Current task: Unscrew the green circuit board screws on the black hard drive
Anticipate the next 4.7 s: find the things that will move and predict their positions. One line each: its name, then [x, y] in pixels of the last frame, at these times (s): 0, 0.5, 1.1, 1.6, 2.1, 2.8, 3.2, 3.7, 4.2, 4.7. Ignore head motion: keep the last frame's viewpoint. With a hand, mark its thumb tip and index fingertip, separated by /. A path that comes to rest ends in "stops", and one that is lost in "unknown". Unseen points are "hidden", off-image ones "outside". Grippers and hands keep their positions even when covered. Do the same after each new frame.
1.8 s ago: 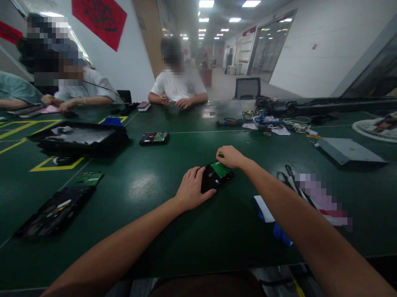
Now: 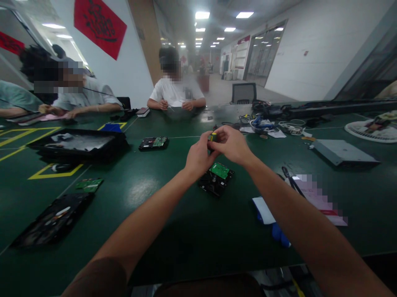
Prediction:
yellow and black screwdriver: [212, 139] [198, 147] [206, 146] [207, 145] [207, 146] [207, 145] [207, 144] [209, 142] stops
left hand: [220, 150]/[213, 133] [203, 139]/[197, 126] [209, 142]/[209, 130] [209, 142]/[208, 129] [209, 142]/[208, 129] [211, 142]/[209, 129] [209, 142]/[208, 129] [212, 140]/[210, 127] [214, 140]/[213, 125] [216, 135]/[216, 127]
right hand: [208, 141]/[214, 135] [217, 160]/[220, 159] [216, 165]/[218, 164] [216, 165]/[218, 163] stops

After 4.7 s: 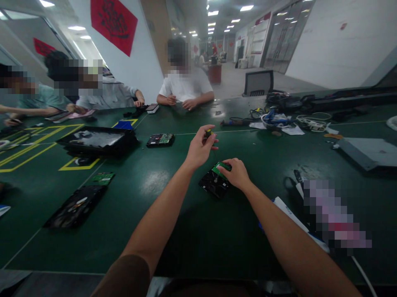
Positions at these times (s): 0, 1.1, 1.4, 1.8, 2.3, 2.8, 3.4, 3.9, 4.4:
yellow and black screwdriver: [209, 142] [207, 150] [208, 151] [208, 151] [208, 152] [209, 151] [210, 152] [212, 151] [215, 151]
left hand: [215, 136]/[215, 127] [212, 143]/[210, 134] [212, 145]/[211, 135] [212, 146]/[211, 135] [213, 147]/[211, 135] [213, 147]/[212, 135] [215, 148]/[214, 136] [218, 148]/[218, 137] [222, 149]/[224, 139]

